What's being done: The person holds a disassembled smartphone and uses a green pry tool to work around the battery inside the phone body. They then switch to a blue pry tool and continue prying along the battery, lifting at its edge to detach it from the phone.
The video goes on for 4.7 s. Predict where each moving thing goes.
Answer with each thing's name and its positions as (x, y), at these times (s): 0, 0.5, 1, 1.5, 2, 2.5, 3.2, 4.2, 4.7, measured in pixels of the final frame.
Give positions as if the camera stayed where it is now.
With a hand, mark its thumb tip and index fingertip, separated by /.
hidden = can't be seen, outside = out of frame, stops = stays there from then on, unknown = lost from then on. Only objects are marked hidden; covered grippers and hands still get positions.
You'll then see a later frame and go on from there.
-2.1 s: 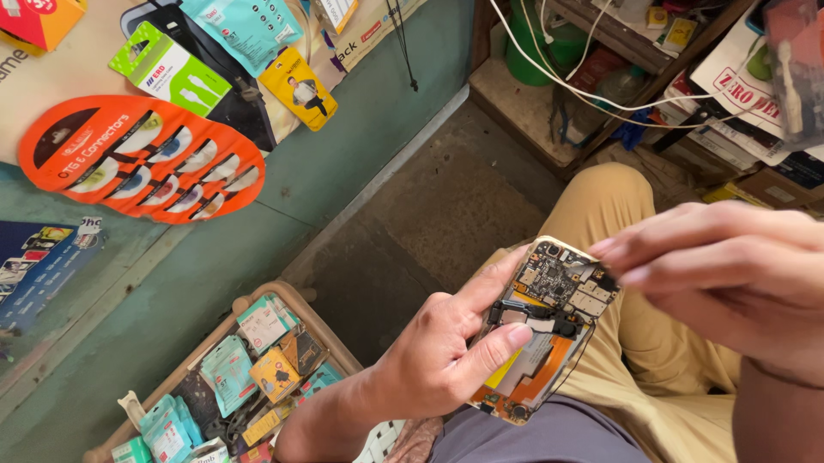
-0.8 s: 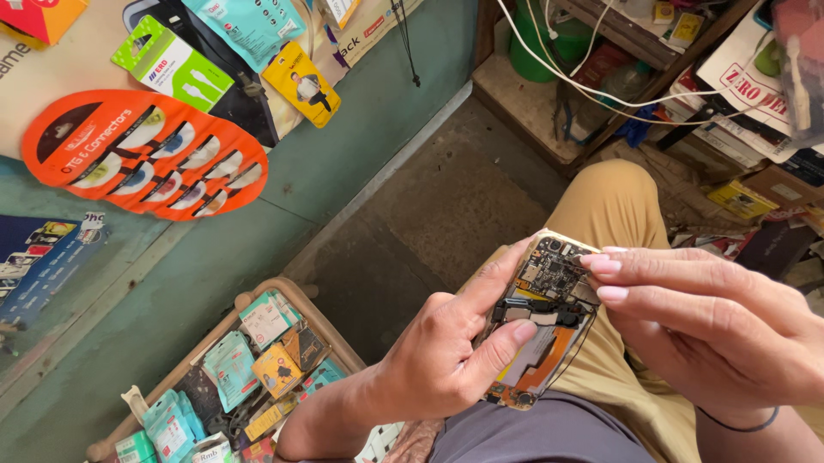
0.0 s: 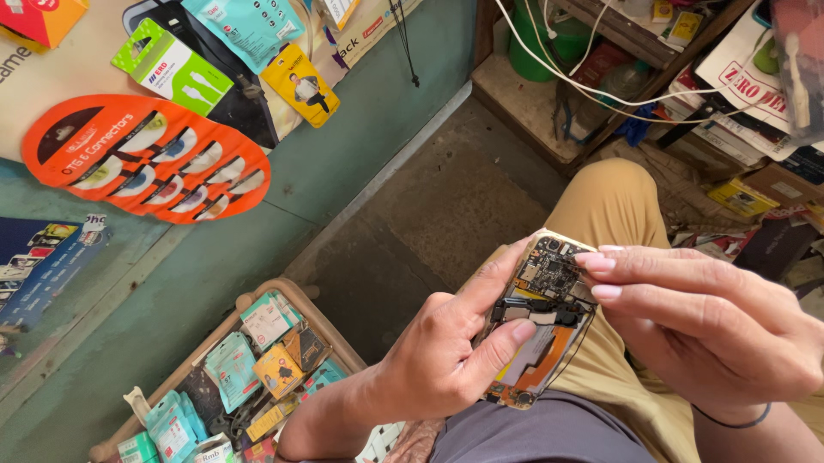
disassembled smartphone: (541, 320) (540, 322) (539, 322) (542, 326) (537, 319) (528, 284) (512, 232) (469, 200) (468, 197)
green pry tool: (575, 262) (576, 267) (576, 267) (688, 255) (620, 244) (647, 274) (541, 227) (550, 271) (540, 270)
black phone speaker module: (538, 311) (538, 313) (538, 312) (533, 314) (528, 308) (521, 270) (506, 225) (492, 257) (488, 256)
left hand: (523, 327)/(527, 232) (523, 328)/(530, 233) (522, 327)/(532, 234) (519, 327)/(529, 238) (512, 317)/(527, 235) (509, 282)/(515, 213) (445, 207)/(490, 174) (456, 262)/(449, 156) (445, 252)/(441, 158)
right hand: (605, 280)/(620, 275) (603, 288)/(614, 281) (597, 286)/(613, 278) (697, 251)/(724, 251) (627, 254)/(628, 237) (575, 304)/(610, 243) (523, 229)/(512, 208) (554, 265)/(504, 245) (536, 269)/(498, 242)

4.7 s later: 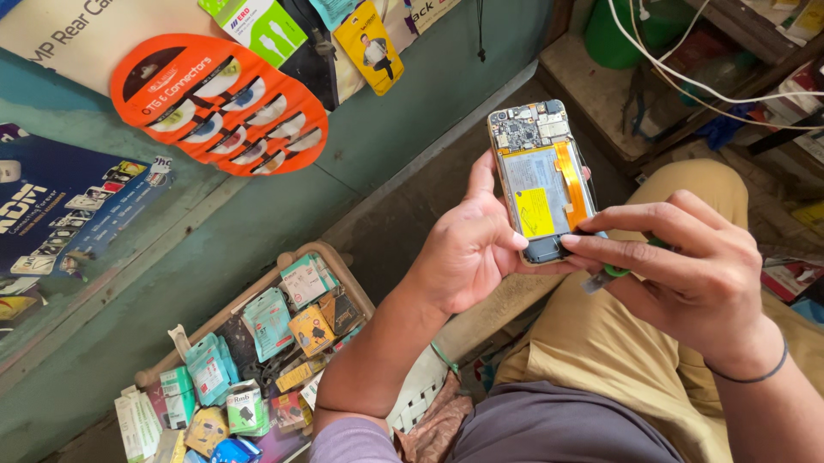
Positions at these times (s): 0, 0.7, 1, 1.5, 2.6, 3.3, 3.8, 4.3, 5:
disassembled smartphone: (542, 183) (542, 184) (540, 181) (546, 187) (551, 184) (560, 186) (561, 185) (564, 187) (545, 180)
green pry tool: (615, 270) (614, 275) (611, 274) (615, 278) (625, 308) (627, 318) (631, 318) (633, 318) (661, 302)
black phone speaker module: (556, 248) (557, 250) (555, 248) (560, 255) (568, 261) (575, 266) (575, 268) (576, 270) (572, 254)
left hand: (511, 237)/(516, 138) (515, 241)/(518, 139) (515, 247)/(513, 139) (526, 255)/(521, 144) (546, 270)/(524, 142) (558, 273)/(537, 139) (559, 273)/(537, 132) (562, 272)/(535, 138) (553, 264)/(530, 134)
right hand: (608, 269)/(575, 234) (609, 271)/(573, 237) (601, 271)/(573, 235) (623, 277)/(572, 246) (633, 265)/(594, 250) (630, 276)/(599, 264) (631, 282)/(602, 268) (633, 283)/(605, 270) (622, 273)/(618, 242)

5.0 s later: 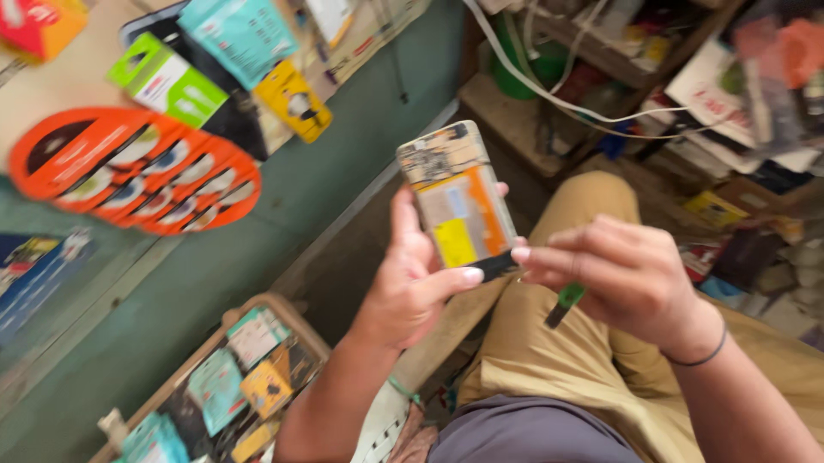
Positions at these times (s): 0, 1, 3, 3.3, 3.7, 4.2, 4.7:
disassembled smartphone: (458, 205) (441, 195) (437, 200) (477, 189) (493, 205) stops
blue screwdriver-like pry tool: hidden hidden hidden hidden (610, 198) (559, 211) (532, 225)
black phone speaker module: (492, 266) (474, 250) (469, 253) (507, 247) (519, 269) (515, 283) (509, 277)
left hand: (476, 278)/(440, 166) (459, 257)/(422, 160) (458, 259)/(417, 164) (495, 254)/(458, 161) (506, 277)/(457, 169) (510, 287)/(458, 174) (506, 281)/(456, 169)
right hand: (537, 277)/(526, 251) outside outside (726, 123)/(758, 93) (575, 219)/(675, 174) (525, 218)/(571, 183) (511, 227)/(576, 209)

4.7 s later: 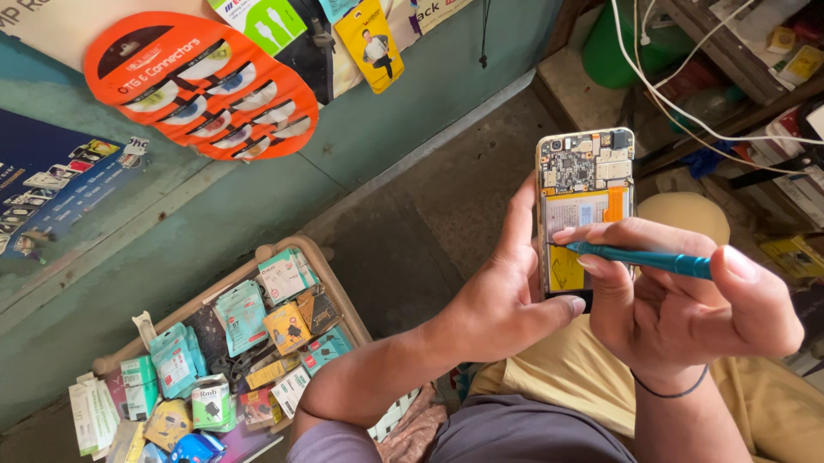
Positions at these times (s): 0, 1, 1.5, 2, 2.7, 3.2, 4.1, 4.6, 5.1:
disassembled smartphone: (586, 219) (574, 210) (573, 214) (573, 213) (574, 217) (582, 207) (555, 177) (561, 183) (566, 185)
blue screwdriver-like pry tool: (637, 257) (585, 233) (556, 220) (571, 210) (560, 217) (574, 205) (543, 162) (552, 163) (557, 166)
left hand: (573, 303)/(546, 166) (571, 291)/(540, 159) (568, 292)/(541, 161) (569, 291)/(540, 163) (570, 294)/(545, 162) (571, 283)/(565, 177) (545, 226)/(555, 165) (550, 232)/(561, 171) (551, 236)/(564, 174)
right hand: (604, 250)/(709, 257) (549, 246)/(631, 220) (550, 225)/(582, 191) (563, 217)/(601, 167) (558, 228)/(593, 180) (557, 210)/(605, 168) (534, 174)/(559, 135) (542, 173)/(572, 132) (545, 172)/(573, 130)

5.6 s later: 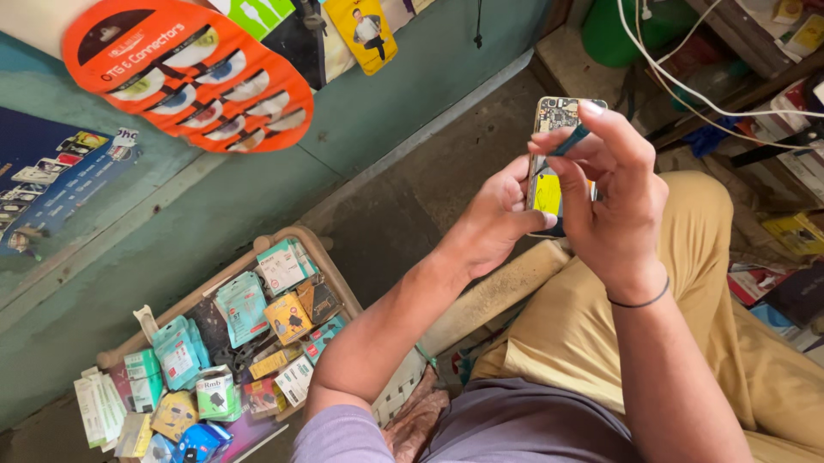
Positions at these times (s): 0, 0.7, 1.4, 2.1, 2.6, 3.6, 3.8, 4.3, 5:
blue screwdriver-like pry tool: (569, 141) (576, 143) (581, 143) (590, 141) (585, 160) (597, 152) (550, 206) (517, 236) (718, 196)
black phone speaker module: hidden hidden (560, 235) (563, 233) (569, 236) (567, 234) (569, 233) (575, 229) (584, 224)
left hand: (552, 223)/(564, 158) (552, 229)/(569, 160) (554, 228)/(570, 163) (555, 228)/(571, 160) (555, 228)/(571, 169) (547, 204)/(571, 159) (493, 146)/(565, 153) (468, 147)/(564, 151) (467, 146)/(572, 145)
right hand: (551, 154)/(593, 105) (554, 159)/(602, 105) (561, 158)/(610, 107) (575, 149)/(632, 102) (561, 179)/(569, 163) (578, 164)/(577, 144) (563, 206)/(547, 187) (532, 245)/(504, 222) (669, 192)/(670, 184)

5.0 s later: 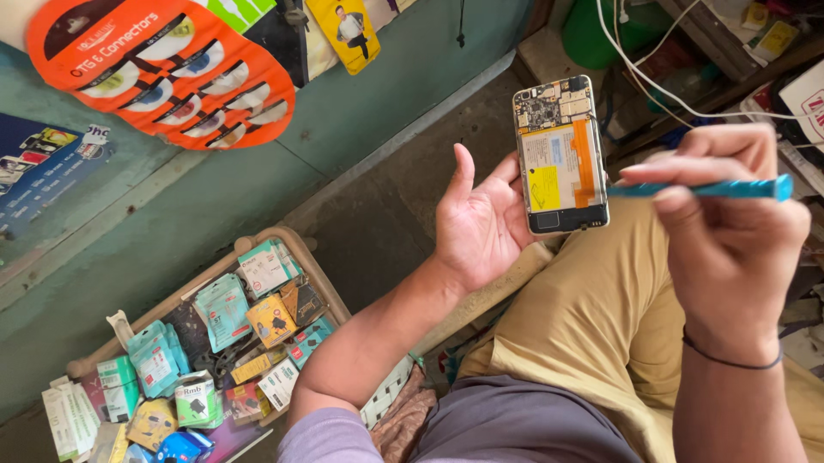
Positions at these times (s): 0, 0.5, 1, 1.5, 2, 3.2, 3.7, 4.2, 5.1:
disassembled smartphone: (560, 156) (566, 161) (567, 163) stops
blue screwdriver-like pry tool: (695, 190) (592, 197) (583, 204) (564, 199) (565, 200) (558, 201) (561, 198) (565, 186) (580, 184)
black phone speaker module: (568, 220) (563, 228) (562, 229) (583, 229) (580, 234) (578, 231) stops
left hand: (452, 143)/(555, 143) (452, 148)/(562, 140) (458, 149)/(564, 141) (463, 145)/(571, 153) (464, 151)/(572, 153) (457, 148)/(568, 150) stops
right hand: (649, 187)/(650, 179) (579, 208)/(652, 175) (572, 216)/(611, 184) (545, 219)/(590, 171) (550, 212)/(589, 163) (539, 204)/(573, 173) (552, 200)/(582, 170) (562, 207)/(594, 162) (555, 199)/(612, 149)

